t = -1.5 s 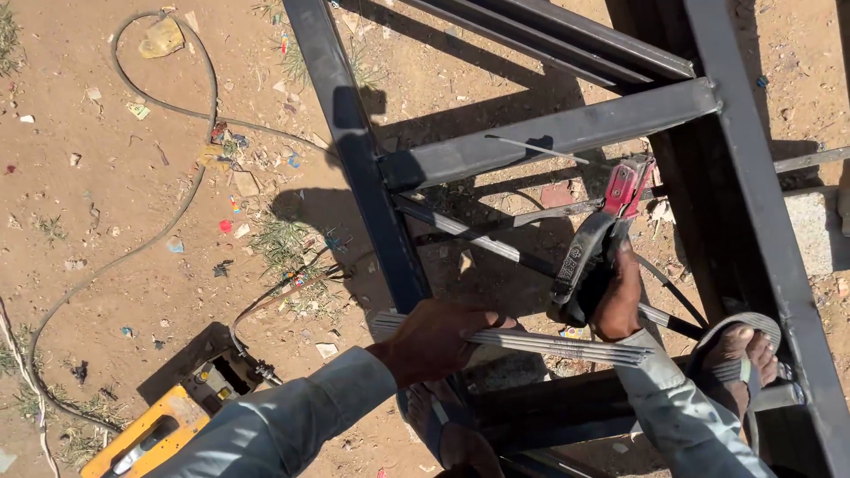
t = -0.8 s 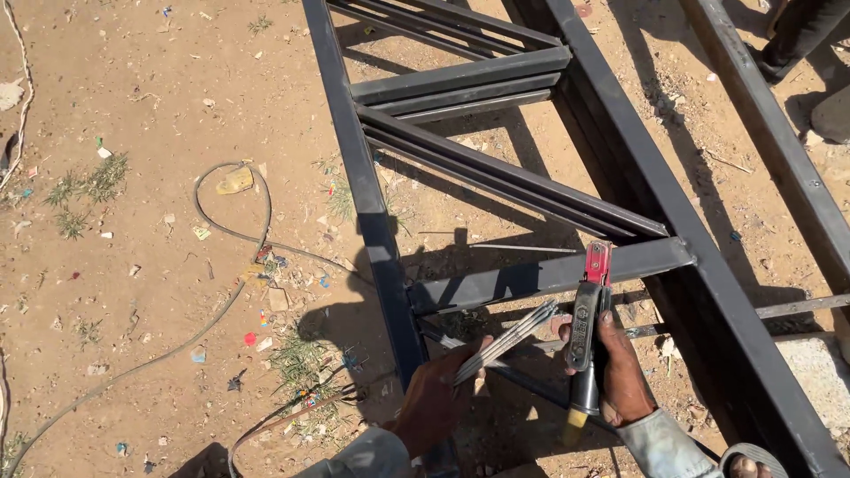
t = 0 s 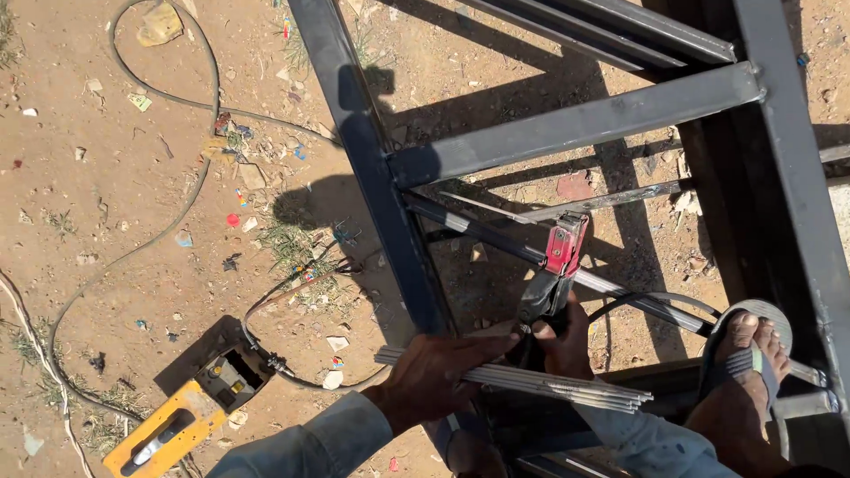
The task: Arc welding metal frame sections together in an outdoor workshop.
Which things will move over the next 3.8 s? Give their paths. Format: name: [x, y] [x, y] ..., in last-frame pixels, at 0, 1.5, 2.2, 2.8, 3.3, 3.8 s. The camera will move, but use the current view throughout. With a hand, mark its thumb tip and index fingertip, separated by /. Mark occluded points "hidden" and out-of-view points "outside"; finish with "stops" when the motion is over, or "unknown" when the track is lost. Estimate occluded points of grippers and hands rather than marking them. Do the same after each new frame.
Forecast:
red and black electrode holder: [554, 276] [526, 277] [531, 276] [529, 273] stops
bundle of welding rods: [513, 378] [493, 375] [497, 378] [496, 375] [494, 377] [489, 376]
left hand: [482, 388]/[515, 338] [469, 377]/[498, 330] [469, 382]/[503, 330] [471, 380]/[502, 330] [469, 382]/[501, 331] [463, 382]/[496, 331]
right hand: [539, 329]/[540, 295] [521, 303]/[513, 296] [533, 302]/[515, 297] [533, 298]/[512, 301] [531, 300]/[510, 307] [527, 301]/[508, 305]

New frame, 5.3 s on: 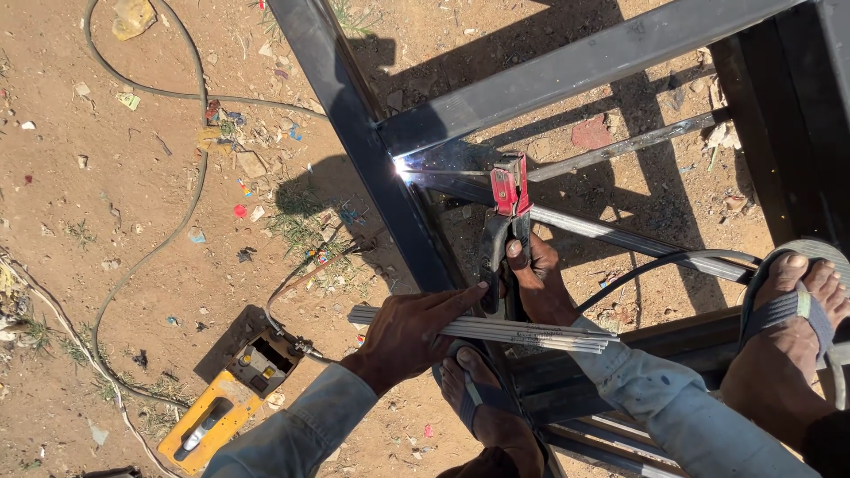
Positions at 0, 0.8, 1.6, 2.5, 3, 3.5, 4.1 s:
red and black electrode holder: [507, 218] [524, 224] [505, 221] [500, 223] [505, 229] stops
right hand: [513, 244]/[497, 256] [519, 248]/[501, 251] [507, 247]/[497, 261] [505, 249]/[490, 258] [501, 258]/[497, 261] stops

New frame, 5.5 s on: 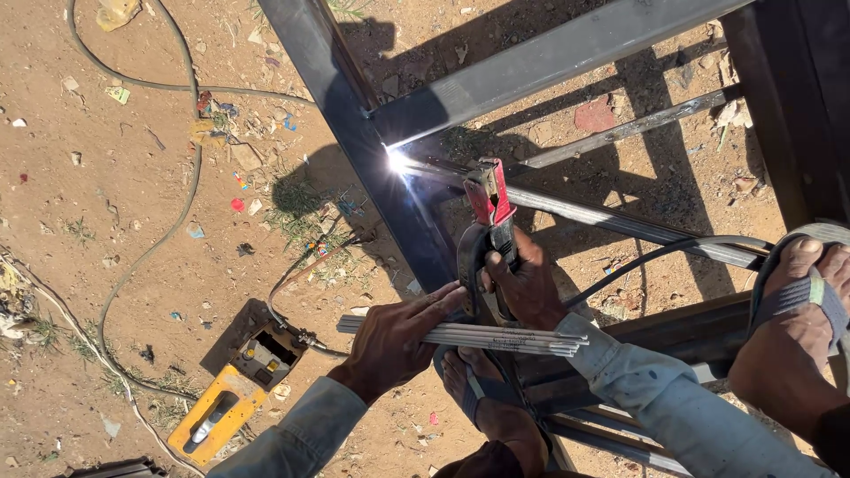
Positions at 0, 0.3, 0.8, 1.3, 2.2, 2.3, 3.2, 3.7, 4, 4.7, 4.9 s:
red and black electrode holder: [493, 227] [494, 228] [492, 229] [492, 230] [489, 235] [489, 235] [487, 233] [487, 232] [489, 229] [486, 226] [526, 207]
right hand: [490, 255]/[479, 237] [488, 255]/[481, 244] [485, 256]/[478, 240] [487, 256]/[480, 235] [481, 261]/[479, 247] [479, 260]/[479, 247] [478, 263]/[478, 249] [479, 260]/[477, 246] [482, 256]/[479, 245] [481, 255]/[475, 245] [523, 237]/[506, 229]

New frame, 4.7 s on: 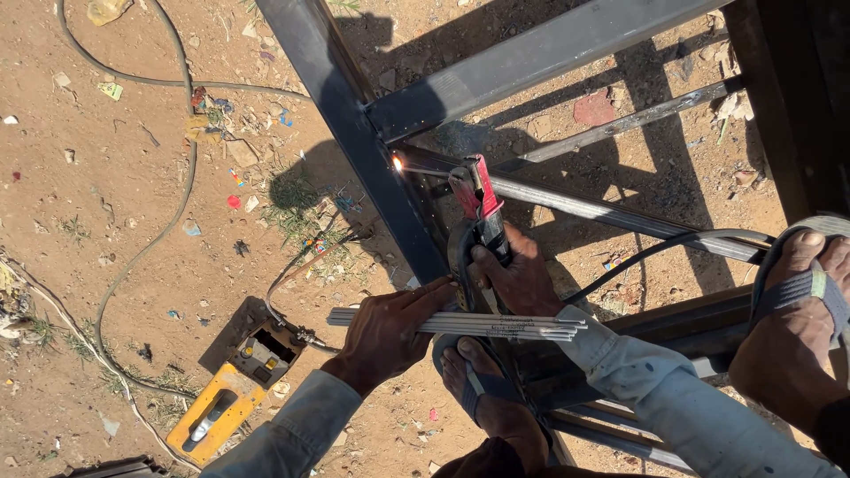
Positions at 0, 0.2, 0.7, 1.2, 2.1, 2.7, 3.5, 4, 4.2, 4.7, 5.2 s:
red and black electrode holder: [482, 222] [522, 201] [626, 39] [445, 207] [562, 107] [559, 132] [467, 204] [405, 224] [392, 233] [390, 226] [393, 218]
bundle of welding rods: [457, 323] [470, 328] [467, 319] [409, 271] [345, 280] [348, 280] [396, 261] [362, 276] [364, 277] [372, 260] [366, 256]
left hand: [446, 324]/[454, 286] [455, 330]/[464, 285] [450, 326]/[460, 304] [433, 303]/[441, 281] [378, 295]/[397, 279] [375, 290]/[394, 272] [419, 281]/[426, 257] [391, 285]/[387, 258] [391, 287]/[387, 260] [393, 277]/[390, 251] [390, 275]/[386, 249]
right hand: [478, 250]/[472, 241] [519, 231]/[503, 224] [639, 55]/[610, 96] [458, 231]/[451, 218] [562, 118]/[562, 140] [557, 137]/[563, 143] [500, 243]/[499, 203] [430, 278]/[434, 225] [413, 282]/[420, 221] [411, 273]/[415, 220] [416, 269]/[425, 217]

